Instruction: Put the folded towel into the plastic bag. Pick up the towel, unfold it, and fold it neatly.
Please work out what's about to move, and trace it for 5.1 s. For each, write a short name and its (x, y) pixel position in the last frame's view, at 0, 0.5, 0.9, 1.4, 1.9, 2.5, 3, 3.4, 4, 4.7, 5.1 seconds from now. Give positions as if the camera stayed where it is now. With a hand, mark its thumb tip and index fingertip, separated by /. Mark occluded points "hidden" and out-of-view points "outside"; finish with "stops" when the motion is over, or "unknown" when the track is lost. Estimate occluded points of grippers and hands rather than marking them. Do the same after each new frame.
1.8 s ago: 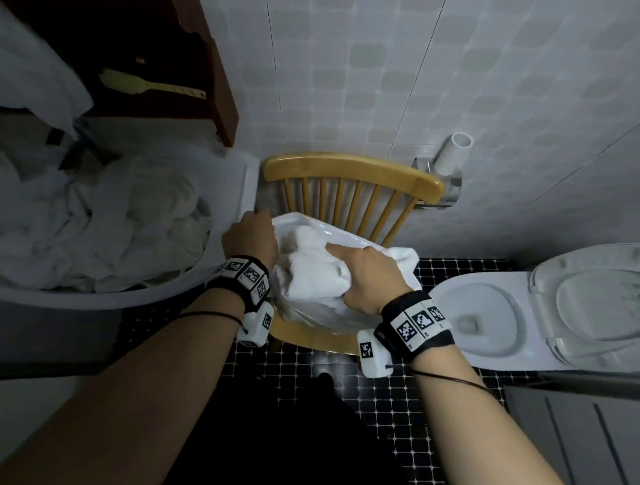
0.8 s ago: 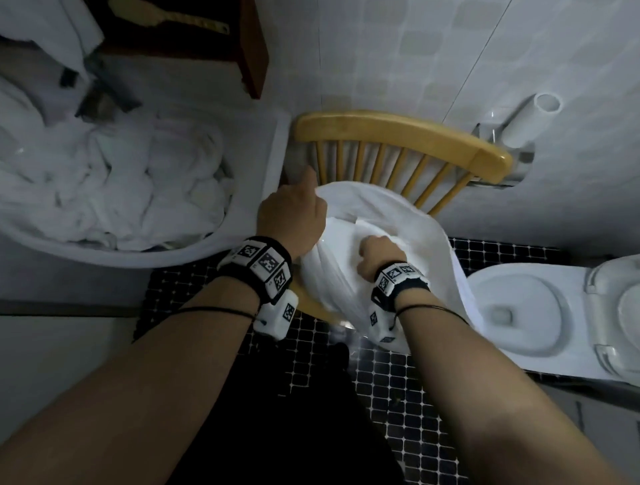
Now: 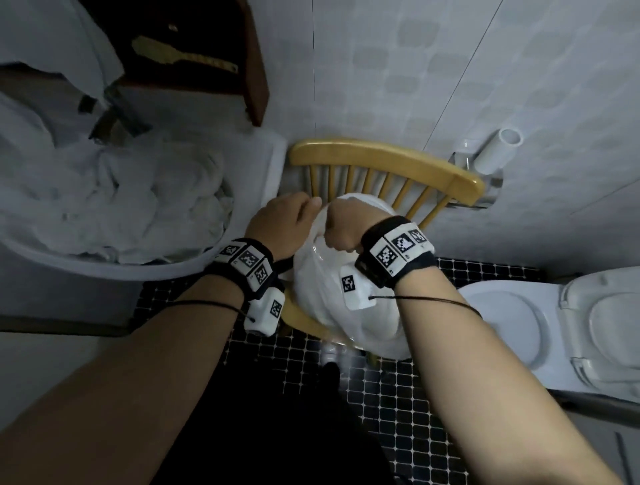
translucent plastic bag: (352, 280) (379, 281) stops
white towel with embroidered logo: (155, 200) (155, 200) (155, 200) (137, 189) (97, 179) (47, 148) outside outside (40, 287) (81, 273) (87, 272)
left hand: (317, 199)/(307, 220) (170, 212)/(165, 224) (106, 226)/(104, 214) (85, 224)/(93, 203) (85, 197)/(44, 139) outside outside outside outside outside/(23, 237) (16, 230)/(40, 234)
right hand: (333, 231)/(340, 240) (160, 201)/(180, 197) (132, 210)/(149, 196) (103, 187)/(111, 185) outside (71, 224)/(77, 218) outside outside outside (9, 232)/outside (10, 204)/outside

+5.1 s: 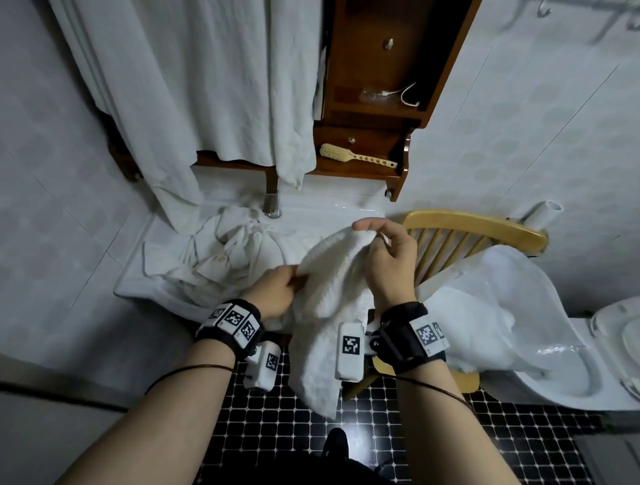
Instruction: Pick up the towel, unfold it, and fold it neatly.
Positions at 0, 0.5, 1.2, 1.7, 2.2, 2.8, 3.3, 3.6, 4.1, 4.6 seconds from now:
white towel with embroidered logo: (328, 310) (315, 309) (329, 288) (307, 290) (279, 316) (293, 296) (283, 312) (284, 323) (289, 315) (266, 309)
left hand: (303, 275)/(308, 278) (328, 293)/(317, 255) (286, 234)/(290, 248) (258, 277)/(267, 272) (255, 243)/(267, 248) (230, 313)/(230, 313) (261, 249)/(258, 244) (273, 252)/(285, 245) (297, 285)/(277, 288) (258, 223)/(222, 250)
right hand: (380, 247)/(358, 231) (335, 270)/(320, 251) (363, 241)/(396, 192) (317, 237)/(314, 234) (262, 305)/(272, 228) (324, 207)/(315, 206) (340, 260)/(332, 236) (314, 269)/(307, 251) (334, 259)/(334, 234) (311, 279)/(301, 259)

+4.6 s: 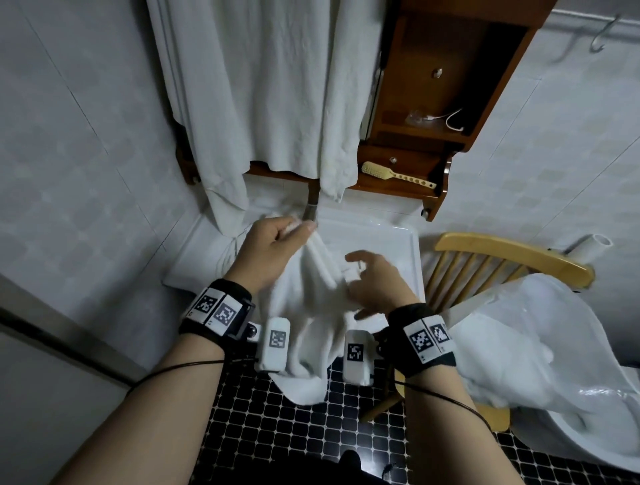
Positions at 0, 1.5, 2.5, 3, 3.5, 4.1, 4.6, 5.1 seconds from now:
white towel with embroidered logo: (308, 305) (312, 313) (313, 312) (310, 313) (331, 301) (440, 392) (625, 460) (607, 455)
left hand: (310, 225)/(277, 246) (301, 229)/(310, 236) (300, 237)/(317, 245) (300, 236)/(297, 253) (360, 224)/(385, 211) (513, 250)/(509, 275) outside (636, 308)/(615, 314)
right hand: (351, 282)/(341, 264) (308, 252)/(300, 261) (317, 244)/(316, 243) (332, 248)/(334, 247) (368, 287)/(363, 261) (498, 315)/(512, 335) outside outside

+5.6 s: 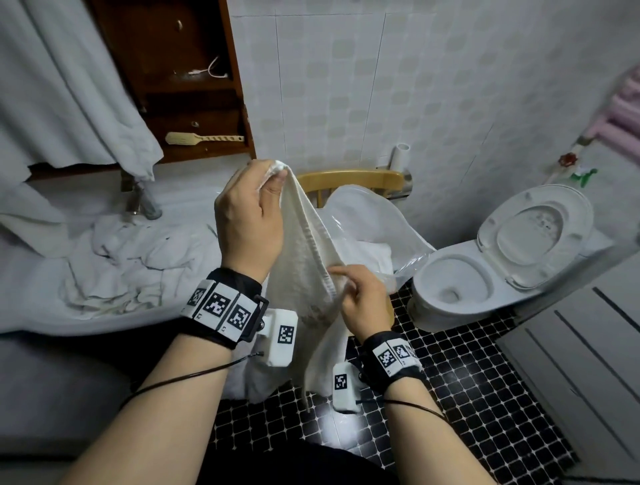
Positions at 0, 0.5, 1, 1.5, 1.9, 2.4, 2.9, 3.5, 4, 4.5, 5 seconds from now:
white towel with embroidered logo: (300, 290) (266, 275) (268, 272) (263, 270) (255, 269) (253, 281) (265, 302) (272, 304) (232, 291) (244, 291) (234, 278)
left hand: (275, 166)/(277, 172) (208, 151)/(215, 161) (212, 145)/(218, 156) (189, 151)/(197, 162) (191, 147)/(201, 156) (164, 179)/(162, 183) (248, 295)/(249, 254) (243, 234)/(259, 224) (149, 211)/(164, 200) (155, 199)/(178, 190) (159, 182)/(187, 176)
right hand: (355, 294)/(331, 273) (311, 291)/(317, 308) (314, 301)/(319, 309) (324, 297)/(328, 293) (303, 306)/(293, 298) (322, 259)/(313, 260) (281, 243)/(266, 235) (282, 263)/(288, 256) (296, 294)/(282, 295) (306, 285)/(292, 288) (248, 293)/(252, 286)

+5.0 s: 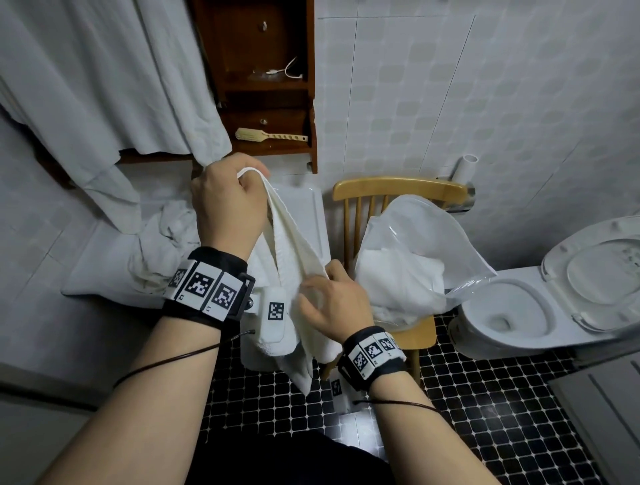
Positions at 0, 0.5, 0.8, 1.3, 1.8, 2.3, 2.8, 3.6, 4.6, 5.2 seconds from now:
white towel with embroidered logo: (292, 280) (280, 276) (281, 276) (277, 282) (232, 261) (199, 275) (200, 283) (192, 289) (197, 274) (209, 287)
left hand: (239, 180)/(263, 176) (225, 182)/(252, 179) (198, 182)/(220, 183) (171, 195)/(196, 187) (105, 205)/(115, 183) (168, 291)/(162, 276) (159, 235)/(170, 232) (120, 214)/(147, 214) (124, 234)/(136, 235) (214, 274)/(208, 243)
right hand: (302, 296)/(305, 289) (317, 288)/(319, 292) (349, 274)/(350, 286) (360, 264)/(353, 255) (304, 213)/(305, 220) (202, 200)/(192, 194) (212, 240)/(218, 236) (209, 289)/(214, 290) (252, 241)/(256, 245) (212, 237)/(208, 245)

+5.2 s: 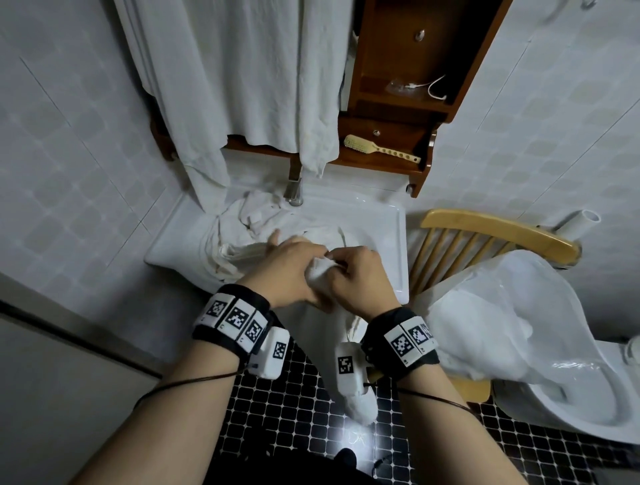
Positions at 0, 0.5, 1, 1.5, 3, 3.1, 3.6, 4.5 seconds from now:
white towel with embroidered logo: (325, 325) (322, 357) (309, 342) (313, 325) (298, 312) (301, 308) (241, 286) (205, 250)
left hand: (334, 313)/(330, 274) (346, 321)/(310, 307) (321, 294)/(310, 291) (302, 336)/(292, 301) (293, 304)/(288, 275) (298, 292)/(292, 269) (243, 230)/(230, 221) (197, 232)/(193, 234)
right hand: (336, 270)/(330, 277) (379, 299)/(362, 297) (302, 310)/(302, 302) (337, 296)/(320, 294) (312, 273)/(307, 275) (316, 274)/(320, 272) (221, 237)/(253, 213) (156, 164)/(170, 172)

